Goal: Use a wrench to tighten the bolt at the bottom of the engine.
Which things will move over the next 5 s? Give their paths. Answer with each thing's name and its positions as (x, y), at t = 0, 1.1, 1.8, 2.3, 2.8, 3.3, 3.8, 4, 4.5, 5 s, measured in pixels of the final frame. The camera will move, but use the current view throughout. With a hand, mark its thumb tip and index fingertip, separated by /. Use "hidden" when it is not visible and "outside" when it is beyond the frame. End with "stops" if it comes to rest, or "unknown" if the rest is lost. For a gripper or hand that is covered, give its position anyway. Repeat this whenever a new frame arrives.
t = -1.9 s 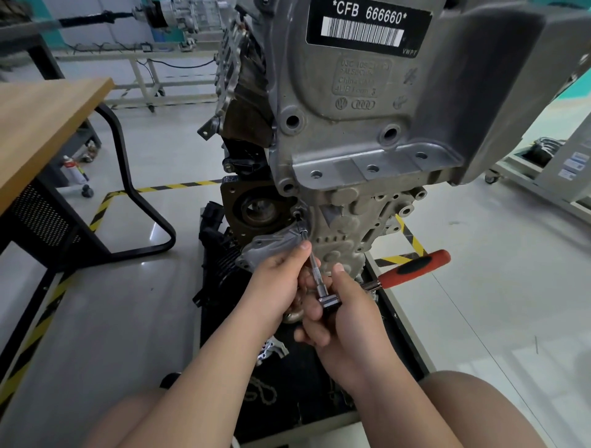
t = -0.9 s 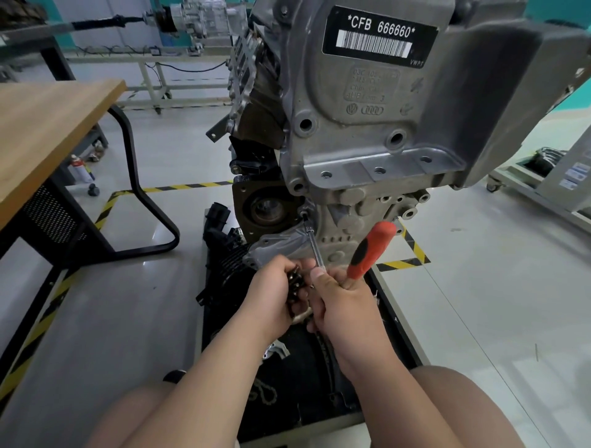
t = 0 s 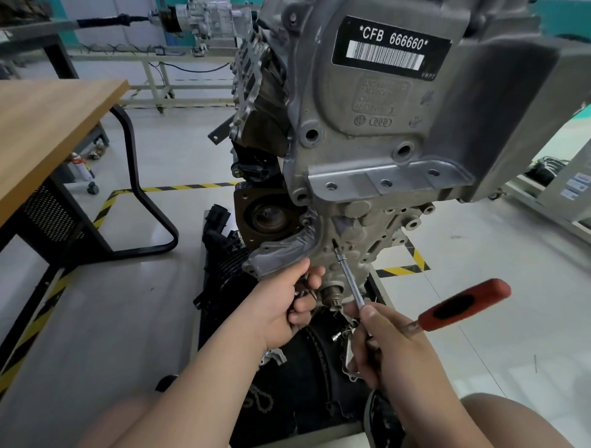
red-handled ratchet wrench with extension: (411, 327) (395, 331) (396, 330) (397, 330) (387, 334) (376, 339) (361, 330) (352, 339) (338, 342) (328, 339)
handful of bolts: (303, 289) (293, 289) (283, 302) (282, 298) (280, 310) (268, 307) (270, 305) (268, 304) hidden hidden
small metal bolt: hidden hidden hidden (281, 275) (286, 283) (274, 275) (271, 272) (268, 271) hidden hidden
left hand: (309, 260)/(324, 273) (301, 268)/(306, 270) (295, 269)/(295, 270) (286, 264)/(291, 267) (291, 282)/(299, 281) (273, 263)/(288, 271) (269, 256)/(291, 261) (268, 252)/(286, 262) (272, 247)/(268, 281) (274, 246)/(261, 264)
right hand: (361, 309)/(337, 313) (346, 318)/(330, 328) (344, 320)/(322, 323) (344, 323)/(322, 323) (335, 327)/(317, 335) (320, 327)/(313, 344) (312, 333)/(292, 347) (299, 332)/(279, 334) (286, 333)/(266, 330) (278, 326)/(258, 325)

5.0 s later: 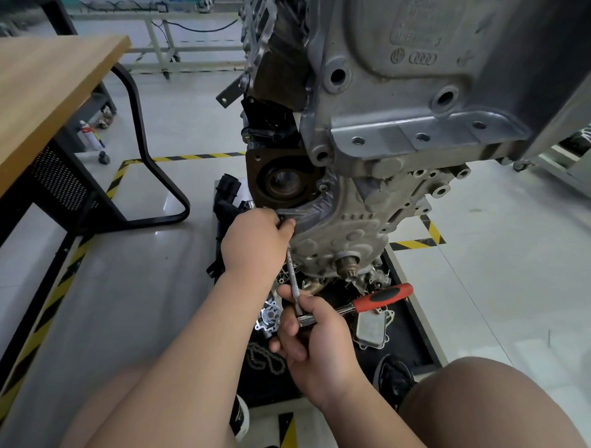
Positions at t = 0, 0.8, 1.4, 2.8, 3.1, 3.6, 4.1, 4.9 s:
red-handled ratchet wrench with extension: (344, 309) (324, 311) (297, 301) (313, 307) (313, 291) (299, 309) (325, 311) (308, 308)
left hand: (288, 214)/(274, 233) (291, 248)/(300, 270) (297, 251)/(297, 274) (300, 251)/(312, 273) (301, 250)/(299, 272) (292, 254)/(302, 274) (298, 246)/(301, 274) (299, 250)/(302, 278)
right hand: (293, 295)/(272, 294) (287, 285)/(282, 281) (278, 292)/(285, 312) (316, 282)/(291, 294) (287, 281)/(289, 280) (300, 290)/(276, 299) (297, 284)/(274, 293) (309, 288)/(287, 299)

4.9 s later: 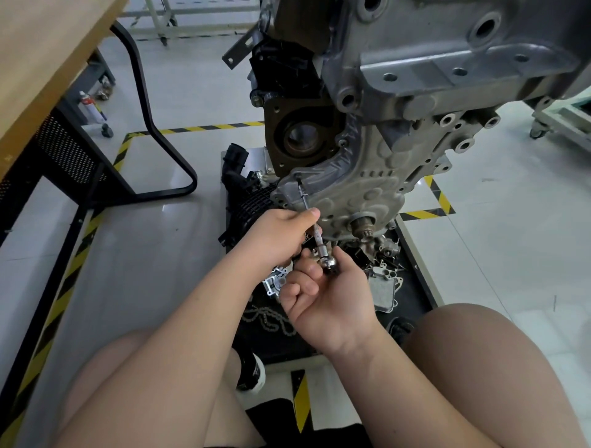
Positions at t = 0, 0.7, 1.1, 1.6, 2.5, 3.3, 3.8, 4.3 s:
red-handled ratchet wrench with extension: (328, 263) (352, 251) (338, 243) (317, 269) (358, 247) (318, 263) (356, 249) (321, 260)
left hand: (318, 208)/(321, 234) (318, 212)/(321, 232) (317, 206)/(319, 242) (318, 211)/(311, 244) (318, 204)/(317, 239) (315, 202)/(315, 237) stops
right hand: (328, 244)/(308, 253) (307, 247)/(309, 242) (304, 247)/(310, 232) (320, 247)/(286, 267) (326, 236)/(320, 285) (327, 242)/(299, 279) (314, 242)/(327, 288) (323, 245)/(308, 268)

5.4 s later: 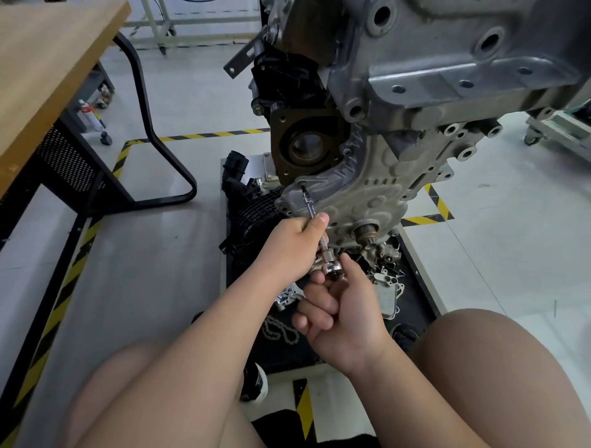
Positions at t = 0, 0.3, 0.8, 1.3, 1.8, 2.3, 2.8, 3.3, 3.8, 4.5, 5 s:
red-handled ratchet wrench with extension: (332, 269) (326, 271) (361, 265) (331, 272) (328, 271) (358, 270) (322, 275) (323, 277) (348, 275) (355, 264) (322, 274)
left hand: (322, 209)/(325, 241) (318, 211)/(322, 239) (318, 214)/(319, 243) (322, 214)/(327, 245) (321, 215)/(324, 247) (318, 216)/(318, 250) (318, 217)/(323, 248) (318, 218)/(319, 252) (322, 217)/(321, 249) stops
right hand: (336, 252)/(315, 280) (330, 255)/(318, 279) (314, 258)/(314, 288) (325, 260)/(317, 277) (324, 260)/(318, 279) (312, 261)/(301, 282) (331, 258)/(307, 279) (326, 257)/(296, 285) (331, 255)/(300, 281) (313, 260)/(306, 289) (325, 253)/(300, 271)

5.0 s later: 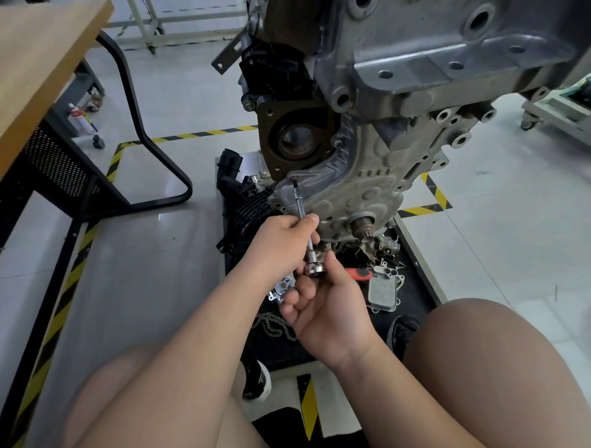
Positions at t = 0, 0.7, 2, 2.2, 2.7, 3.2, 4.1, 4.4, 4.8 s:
red-handled ratchet wrench with extension: (318, 270) (347, 258) (357, 247) (358, 247) (360, 250) (393, 265) (407, 261) (401, 263) (398, 265)
handful of bolts: hidden hidden hidden hidden hidden (282, 250) (293, 244) stops
left hand: (313, 212)/(315, 241) (316, 213)/(315, 243) (324, 213)/(320, 246) (324, 211)/(316, 244) (318, 208)/(320, 236) (268, 225)/(285, 225) (296, 202)/(320, 219) (292, 204)/(321, 213) (286, 201)/(301, 220)
right hand: (320, 248)/(295, 268) (315, 252)/(293, 281) (325, 228)/(306, 242) (327, 228)/(301, 248) (317, 231)/(300, 253) (341, 249)/(313, 280) (353, 248)/(337, 279) (348, 252)/(334, 285) (344, 253)/(333, 284)

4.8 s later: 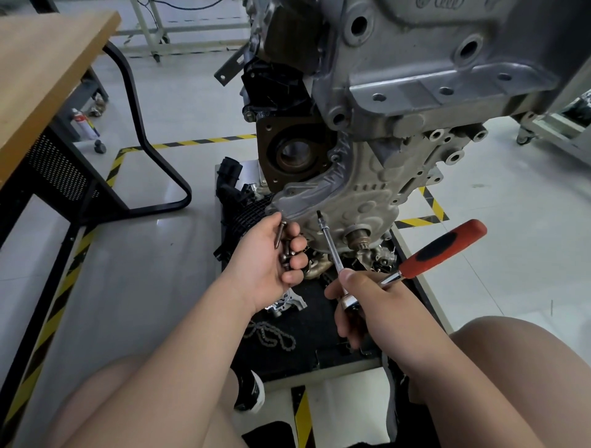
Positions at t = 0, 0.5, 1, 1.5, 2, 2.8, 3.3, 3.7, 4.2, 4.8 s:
red-handled ratchet wrench with extension: (391, 279) (383, 282) (382, 281) (383, 281) (385, 281) (382, 283) (371, 293) (365, 288) (332, 308) (322, 304)
handful of bolts: (286, 254) (285, 251) (289, 256) (283, 259) (286, 266) (284, 252) (272, 260) (276, 261) hidden hidden
small metal bolt: (280, 234) (275, 250) (286, 252) (283, 251) (298, 233) (291, 226) (280, 233) (280, 232) (280, 239) (281, 234)
left hand: (283, 213)/(297, 232) (282, 237)/(293, 230) (298, 242)/(303, 228) (301, 245)/(300, 231) (303, 220)/(311, 229) (294, 216)/(304, 223) (279, 225)/(294, 231) (276, 224)/(293, 227) (281, 228)/(282, 240) (281, 224)/(278, 231)
right hand: (339, 266)/(327, 297) (334, 269)/(321, 300) (333, 269)/(322, 299) (334, 269)/(323, 300) (334, 270)/(324, 298) (333, 271)/(321, 299) (327, 300)/(315, 326) (323, 296)/(309, 320) (296, 307)/(281, 318) (290, 302)/(276, 311)

